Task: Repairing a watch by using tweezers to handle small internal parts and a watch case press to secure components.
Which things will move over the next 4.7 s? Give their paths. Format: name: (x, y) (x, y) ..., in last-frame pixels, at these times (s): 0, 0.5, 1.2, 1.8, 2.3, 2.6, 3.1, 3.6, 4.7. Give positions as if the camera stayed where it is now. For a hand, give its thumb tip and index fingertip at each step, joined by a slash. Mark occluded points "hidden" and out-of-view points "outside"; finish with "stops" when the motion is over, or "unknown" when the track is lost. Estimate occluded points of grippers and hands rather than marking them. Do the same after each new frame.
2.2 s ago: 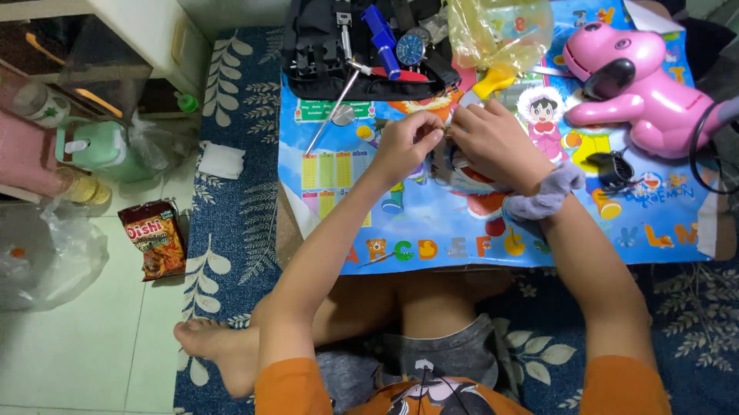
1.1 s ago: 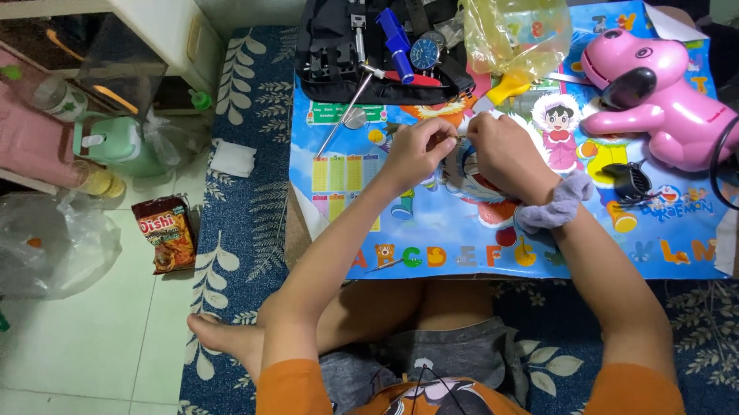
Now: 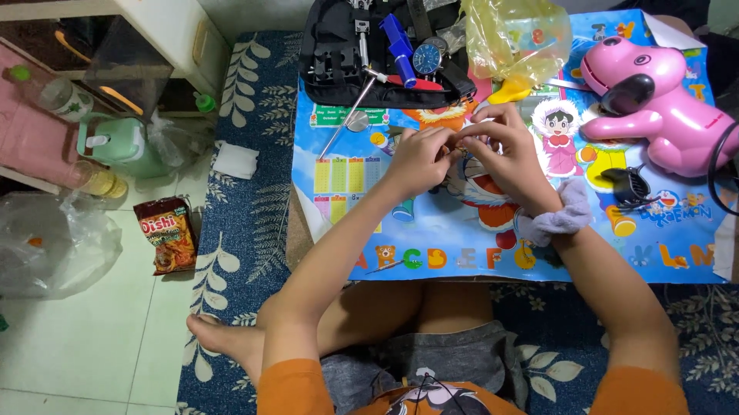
small metal watch part: (455, 138) (455, 141) (454, 141) (452, 141) (454, 142) (459, 143) (459, 144) (459, 140) (430, 114)
left hand: (459, 152)/(458, 148) (457, 151)/(459, 144) (459, 150)/(457, 143) (457, 149)/(457, 142) (458, 149)/(456, 141) (460, 152)/(458, 144) (460, 150)/(457, 143) (457, 146)/(456, 139) (419, 115)/(426, 109)
right hand: (467, 137)/(457, 135) (467, 138)/(460, 134) (464, 138)/(457, 135) (469, 144)/(451, 135) (481, 147)/(457, 136) (484, 149)/(462, 142) (483, 151)/(461, 140) (481, 150)/(458, 139) (398, 270)/(389, 261)

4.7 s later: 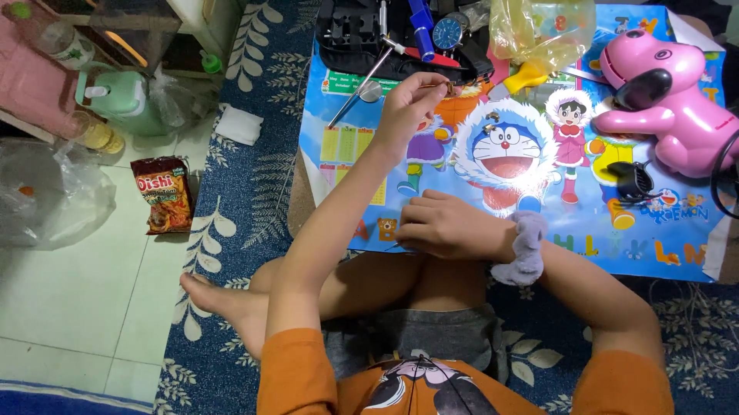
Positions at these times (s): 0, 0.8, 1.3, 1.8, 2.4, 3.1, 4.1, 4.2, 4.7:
long thin metal tool: (359, 89) (359, 89) (359, 89) (359, 89) (359, 89) (387, 70) (507, 141) (504, 144) (497, 145)
small thin metal pin: (396, 244) hidden hidden (517, 140) stops
small metal watch part: (453, 89) (449, 89) (485, 134) (474, 132) hidden hidden (471, 125) stops
left hand: (442, 89)/(448, 83) (440, 94)/(445, 86) (479, 139)/(481, 134) (466, 128)/(472, 129) (463, 143)/(466, 126) (470, 149)/(472, 144) (464, 139)/(458, 137) stops
right hand: (407, 244)/(399, 235) (487, 126)/(495, 123) (541, 98)/(543, 91) (554, 93)/(564, 79) (389, 111)/(412, 109) (377, 95)/(376, 116) (532, 167)/(527, 151) (529, 170)/(524, 152) (524, 173)/(518, 153)

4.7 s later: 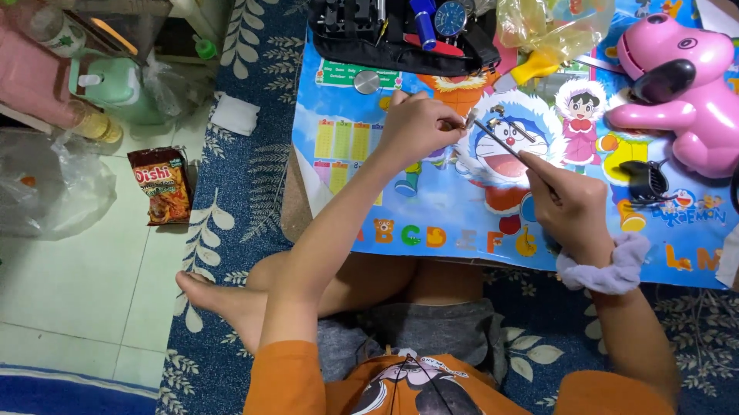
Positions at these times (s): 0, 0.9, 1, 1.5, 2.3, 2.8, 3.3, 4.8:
blue plastic watch press tool: (423, 16) (423, 16) (423, 16) (423, 16) (434, 1) (446, 73) (471, 106) (471, 127)
long thin metal tool: (500, 142) (569, 129) (571, 136) (565, 237) stops
left hand: (466, 133)/(460, 126) (474, 130)/(463, 132) (472, 128)/(463, 132) (460, 123)/(456, 115) (456, 107)/(450, 109) (459, 110)/(454, 105) (445, 114)/(450, 90) (462, 122)/(470, 93)
right hand: (530, 172)/(524, 150) (571, 158)/(572, 140) (571, 157)/(576, 141) (457, 106)/(458, 78) (457, 23)/(465, 22) (510, 79)/(497, 82) (538, 100)/(520, 100) (476, 166)/(477, 153)

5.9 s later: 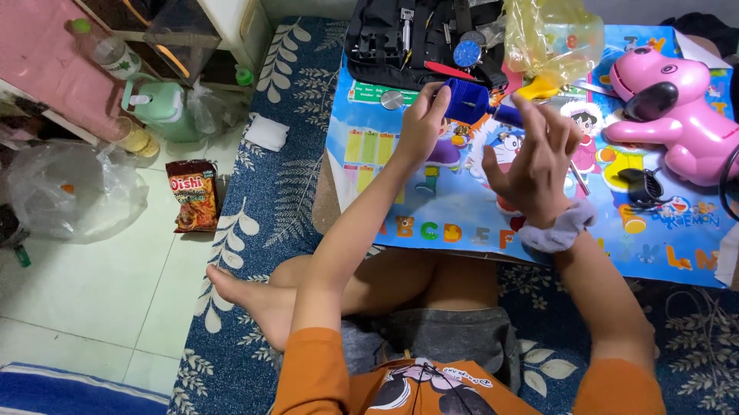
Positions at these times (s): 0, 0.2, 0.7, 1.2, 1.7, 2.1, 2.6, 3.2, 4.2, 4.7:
blue plastic watch press tool: (470, 101) (465, 101) (466, 105) (466, 107) (463, 99) (471, 101) (464, 95) (464, 102) (428, 70) (431, 73)
left hand: (447, 89)/(453, 89) (447, 86)/(449, 85) (450, 91)/(453, 87) (460, 96)/(455, 81) (447, 87)/(443, 69) (464, 116)/(454, 64) (464, 106)/(450, 67) (463, 104)/(449, 68) (415, 76)/(407, 50) (420, 79)/(410, 53)
right hand: (486, 136)/(511, 98) (494, 140)/(516, 102) (489, 152)/(518, 106) (495, 138)/(517, 102) (484, 145)/(510, 100) (475, 153)/(493, 103) (481, 159)/(504, 108) (485, 155)/(505, 104) (460, 175)/(464, 155) (460, 173)/(464, 152)

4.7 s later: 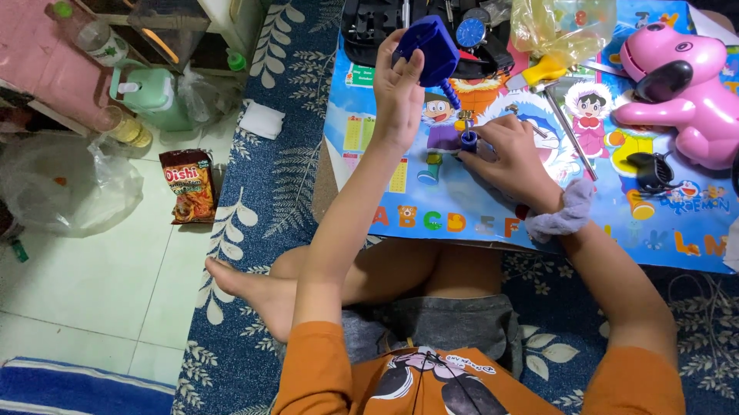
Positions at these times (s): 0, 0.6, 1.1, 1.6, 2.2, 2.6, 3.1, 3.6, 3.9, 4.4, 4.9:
blue plastic watch press tool: (431, 53) (446, 59) (449, 58) (447, 59) (484, 92) (471, 78) (470, 84) stops
left hand: (418, 59)/(408, 31) (435, 67)/(416, 35) (442, 68)/(417, 35) (439, 68)/(417, 37) (481, 104)/(480, 74) (467, 90)/(462, 74) (467, 97)/(462, 78) (481, 100)/(465, 87) (481, 99)/(466, 87) (476, 85)/(467, 83) (471, 82)/(465, 75)
right hand: (461, 160)/(465, 137) (461, 159)/(464, 136) (462, 159)/(466, 135) (461, 158)/(466, 134) (465, 155)/(478, 144) (511, 116)/(508, 92) (528, 101)/(526, 103) (515, 129)/(533, 101) (533, 107)/(523, 109) (537, 108)/(529, 101) (524, 113)/(526, 102)

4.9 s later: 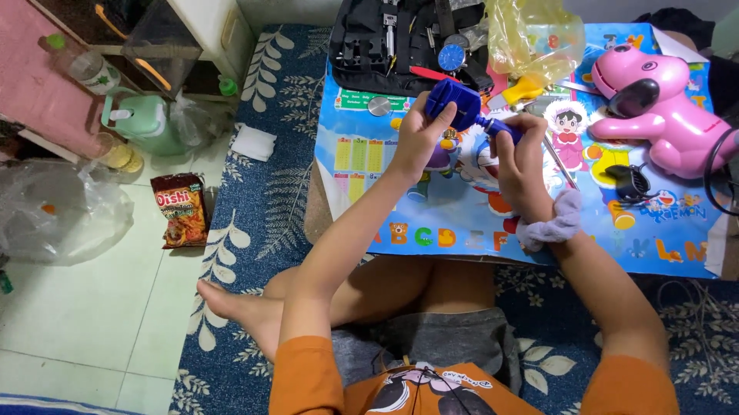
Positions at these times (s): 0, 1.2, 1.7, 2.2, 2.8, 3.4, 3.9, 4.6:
left hand: (457, 104)/(451, 98) (452, 105)/(445, 96) (449, 105)/(442, 94) (454, 102)/(447, 93) (452, 97)/(445, 92) (448, 99)/(436, 90) (449, 96)/(442, 85) (458, 97)/(442, 87)
right hand: (509, 131)/(510, 121) (497, 135)/(502, 119) (511, 123)/(487, 149) (505, 121)/(486, 142) (493, 126)/(481, 144) (489, 134)/(483, 124) (497, 130)/(486, 121) (500, 130)/(487, 123)

